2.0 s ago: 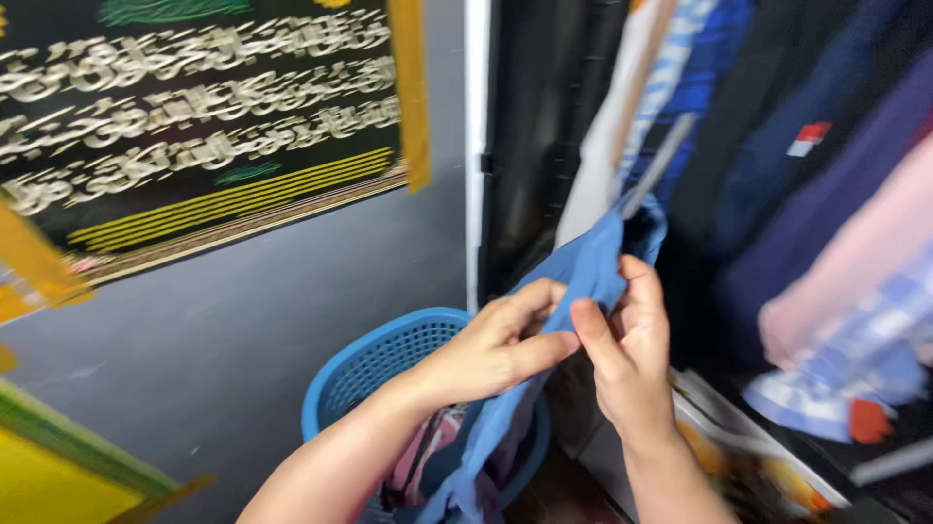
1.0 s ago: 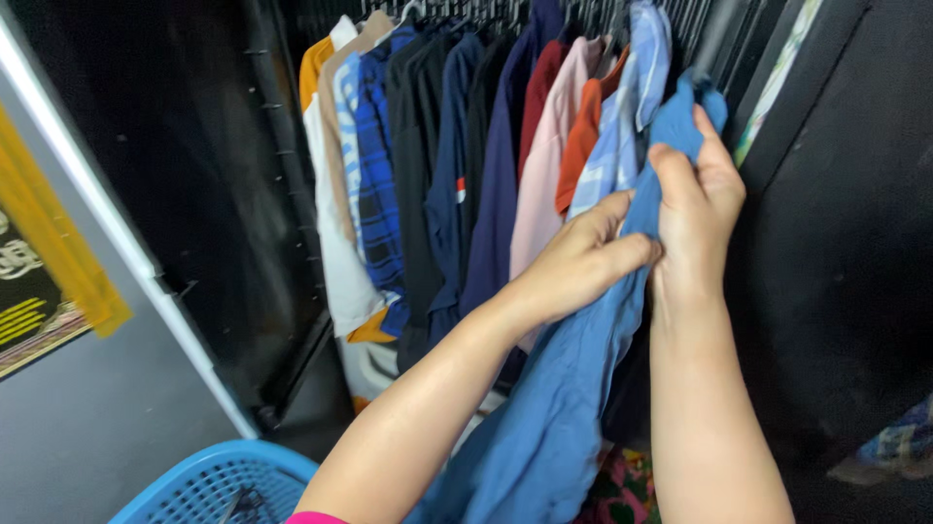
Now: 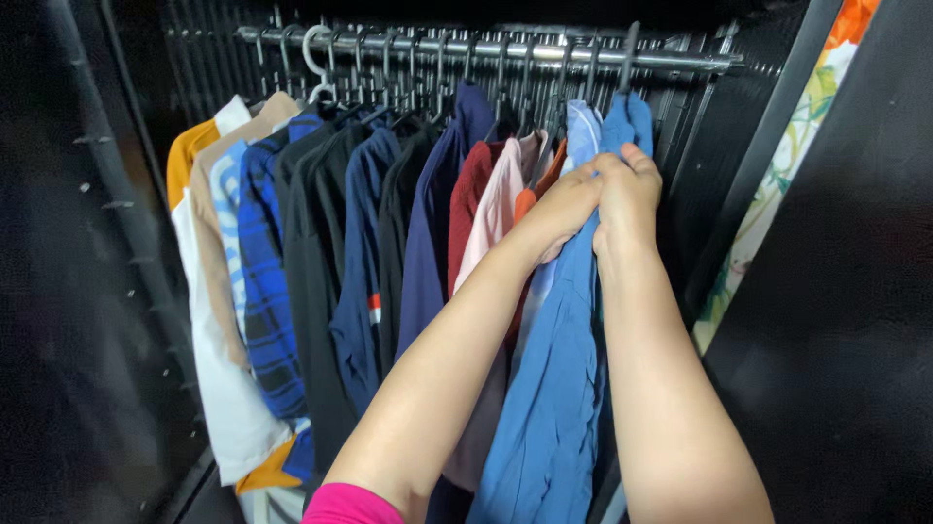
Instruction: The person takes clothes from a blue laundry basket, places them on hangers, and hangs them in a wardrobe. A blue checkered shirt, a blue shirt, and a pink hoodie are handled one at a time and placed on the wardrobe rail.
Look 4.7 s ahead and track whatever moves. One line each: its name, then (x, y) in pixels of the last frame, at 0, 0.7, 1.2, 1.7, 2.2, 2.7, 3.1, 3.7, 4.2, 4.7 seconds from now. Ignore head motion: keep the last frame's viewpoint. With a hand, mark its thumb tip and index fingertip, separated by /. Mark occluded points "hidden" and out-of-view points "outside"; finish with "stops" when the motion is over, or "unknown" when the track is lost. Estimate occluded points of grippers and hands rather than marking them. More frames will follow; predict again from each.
blue shirt on a hanger: (563, 342) (575, 323) (579, 308) (554, 390) (554, 390) hidden hidden hidden hidden hidden
left hand: (612, 178)/(629, 173) (611, 189)/(623, 171) (586, 183)/(604, 182) (549, 238)/(562, 202) (336, 481)/(330, 448) outside outside outside outside outside
right hand: (605, 159)/(624, 147) (611, 168)/(631, 141) (590, 174)/(629, 142) (558, 206)/(563, 168) (304, 466)/(281, 459) outside outside outside outside outside

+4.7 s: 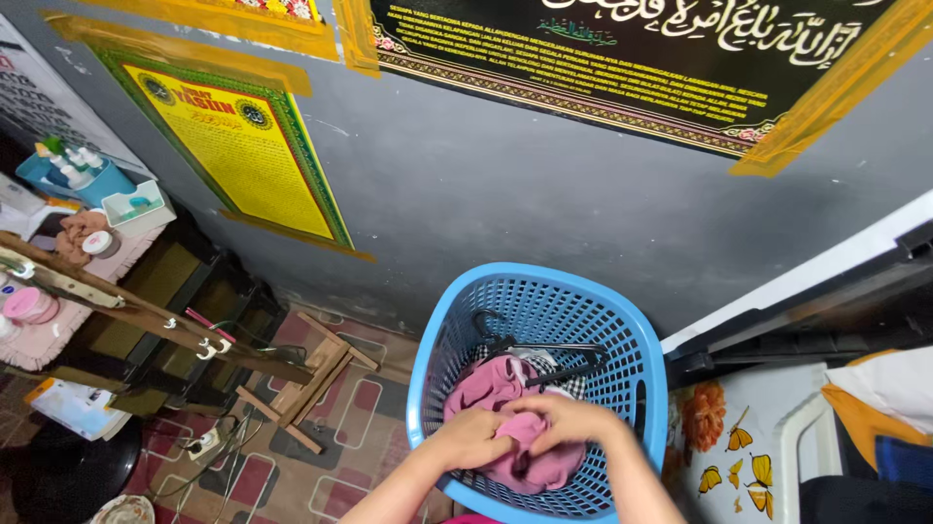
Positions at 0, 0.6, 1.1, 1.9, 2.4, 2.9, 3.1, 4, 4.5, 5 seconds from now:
pink top with white trim: (518, 429) (502, 427) (564, 413) (498, 380) (529, 404) (548, 363) (530, 369) (516, 343) (500, 392) (487, 380)
black plastic hanger: (542, 354) (532, 363) (506, 290) (634, 400) (624, 400) (696, 355) (668, 376) (659, 397) (649, 397) (648, 391)
left hand: (510, 446)/(512, 434) (488, 453)/(490, 438) (578, 417)/(568, 381) (479, 311)/(471, 280) (537, 357)/(565, 339) (518, 276)/(520, 263) (505, 277)/(491, 270) (549, 245)/(554, 218) (477, 357)/(475, 354) (533, 413)/(530, 406)
right hand: (535, 444)/(510, 398) (569, 365)/(569, 356) (608, 365)/(601, 353) (726, 447)/(720, 418) (673, 426)/(668, 409) (802, 435)/(787, 408) (772, 419)/(758, 402) (724, 439)/(721, 418) (691, 447)/(685, 427) (682, 459)/(680, 434)

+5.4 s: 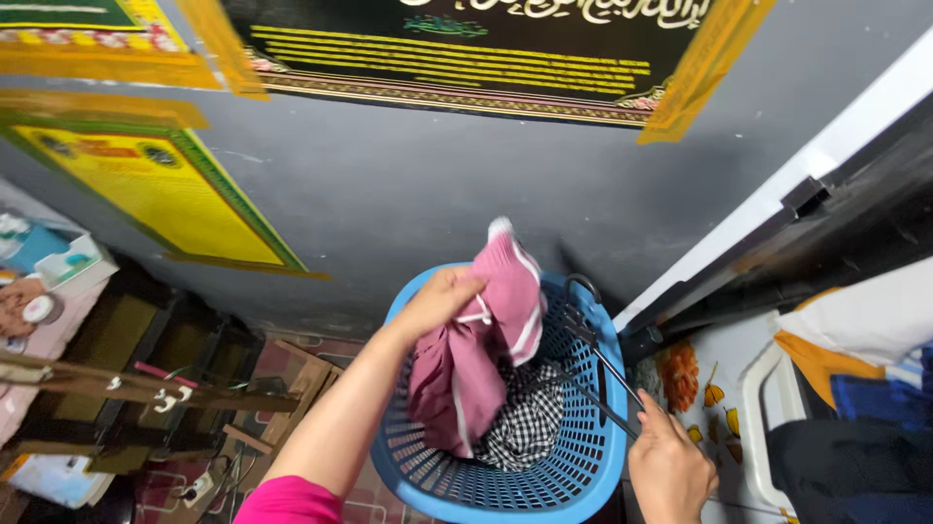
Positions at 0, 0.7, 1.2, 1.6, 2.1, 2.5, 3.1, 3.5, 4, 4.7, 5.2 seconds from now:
pink top with white trim: (474, 342) (498, 392) (510, 437) (454, 395) (492, 409) (513, 426) (498, 438) (512, 423) (481, 419) (462, 384) (467, 422)
black plastic hanger: (595, 364) (509, 313) (480, 362) (532, 348) (541, 333) (603, 294) (525, 286) (565, 310) (574, 309) (579, 369) (521, 378)
left hand: (483, 285)/(491, 297) (516, 397)/(526, 400) (522, 432)/(541, 398) (513, 423)/(511, 389) (501, 441)/(523, 425) (454, 367)/(460, 359) (497, 438)/(497, 408) (434, 394)/(429, 367) (412, 364)/(407, 358) (409, 318)/(425, 290) (463, 370)/(455, 354)
right hand: (649, 421)/(642, 393) (532, 420)/(537, 382) (586, 451)/(593, 461) (551, 443)/(552, 402) (582, 442)/(571, 422) (650, 433)/(638, 405) (566, 408)/(561, 387) (643, 411)/(634, 386) (629, 394)/(620, 375) (719, 443)/(705, 414) (648, 408)/(629, 384)

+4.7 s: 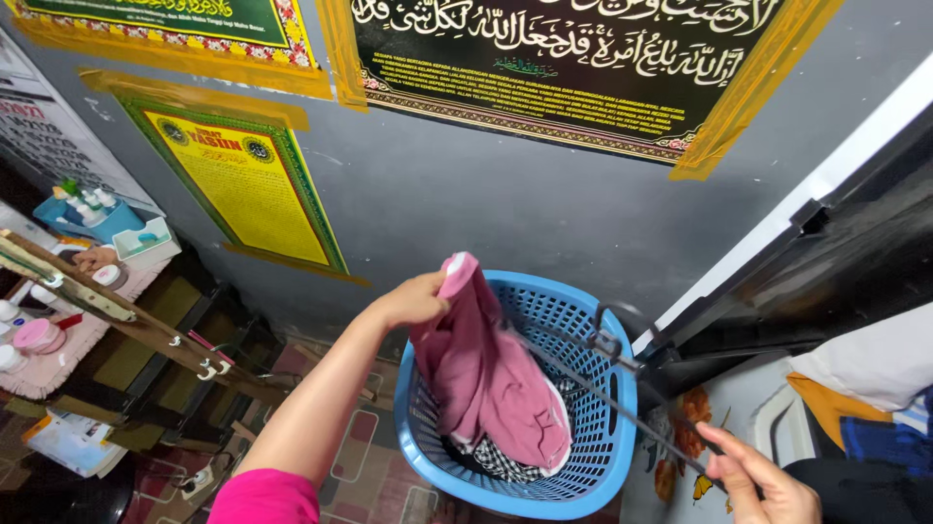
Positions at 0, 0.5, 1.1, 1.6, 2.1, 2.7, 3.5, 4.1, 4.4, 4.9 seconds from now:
pink top with white trim: (488, 376) (496, 400) (484, 389) (496, 393) (523, 369) (541, 368) (557, 357) (539, 378) (538, 372) (544, 361)
black plastic hanger: (598, 376) (546, 372) (489, 325) (484, 346) (495, 313) (555, 300) (641, 292) (547, 320) (539, 325) (570, 301)
left hand: (449, 308)/(466, 287) (498, 353)/(491, 339) (453, 319)/(445, 312) (435, 341)/(433, 334) (472, 315)/(462, 312) (512, 330)/(501, 295) (389, 300)/(392, 272) (455, 322)/(472, 309) (443, 316)/(460, 311) (445, 302)/(450, 277)
right hand: (725, 454)/(713, 426) (659, 417)/(643, 394) (587, 374)/(593, 355) (596, 356)/(598, 350) (633, 368)/(639, 339) (669, 347)/(668, 329) (735, 341)/(745, 331) (652, 362)/(652, 349) (653, 329)/(645, 318) (672, 341)/(680, 319)

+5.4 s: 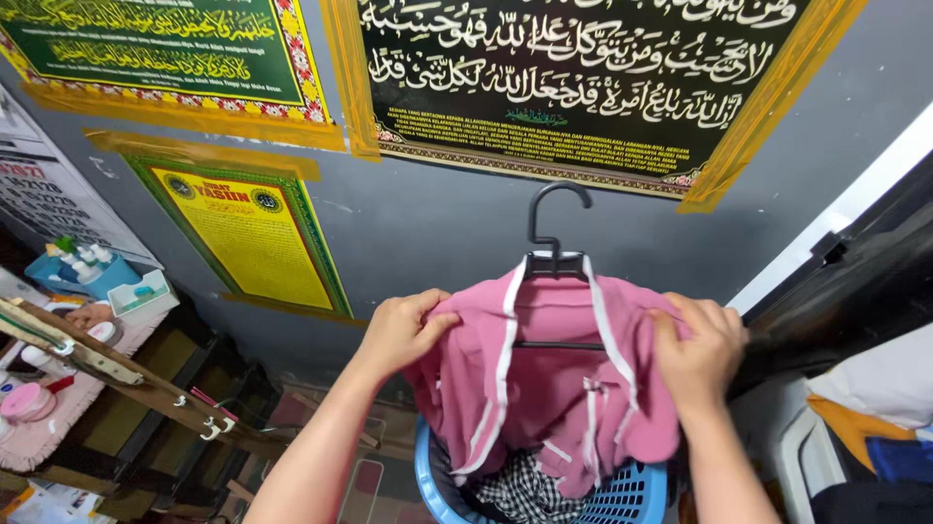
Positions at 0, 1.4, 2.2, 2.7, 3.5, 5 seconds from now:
pink top with white trim: (539, 376) (521, 349) (523, 354) (523, 362) stops
black plastic hanger: (555, 294) (525, 271) (525, 281) stops
left hand: (458, 320)/(452, 303) (504, 349)/(497, 354) (513, 368)/(511, 371) (518, 373)/(521, 370) (522, 376)/(529, 371) (530, 375)/(530, 366)
right hand: (655, 310)/(669, 300) (533, 344)/(543, 340) (538, 363)/(538, 361) (539, 377)/(539, 369) (539, 377)/(544, 368) (539, 376)/(553, 363)

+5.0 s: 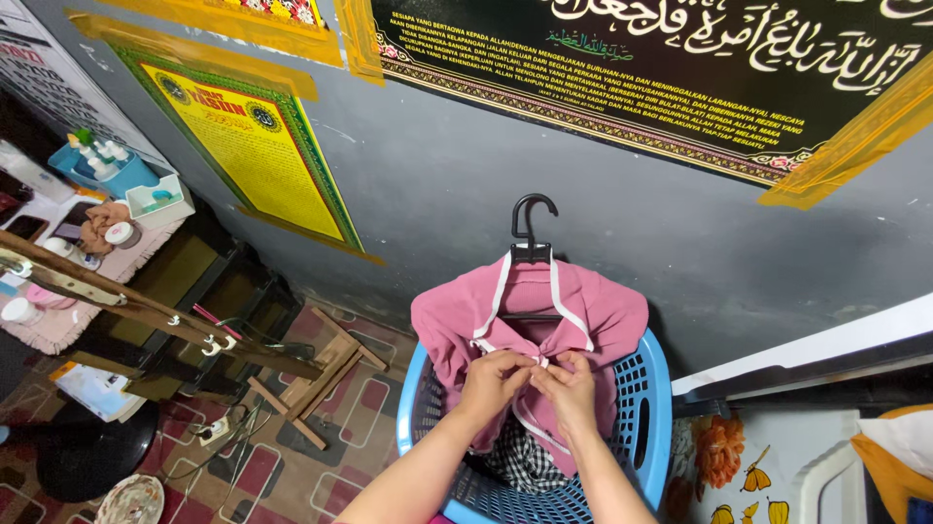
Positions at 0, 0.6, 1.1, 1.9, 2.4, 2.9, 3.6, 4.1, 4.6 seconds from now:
left hand: (528, 370)/(529, 360) (523, 384)/(529, 380) (530, 393)/(515, 367) (523, 395)/(527, 373) (508, 369)/(500, 369) (518, 376)/(515, 375) (526, 378)/(521, 372) (527, 372)/(531, 366) (526, 373)/(520, 362)
right hand: (540, 368)/(559, 355) (534, 383)/(548, 373) (552, 360)/(561, 352) (513, 394)/(510, 386) (530, 373)/(529, 370) (530, 373)/(537, 359) (528, 372)/(547, 347) (539, 370)/(555, 357) (549, 363)/(561, 352)

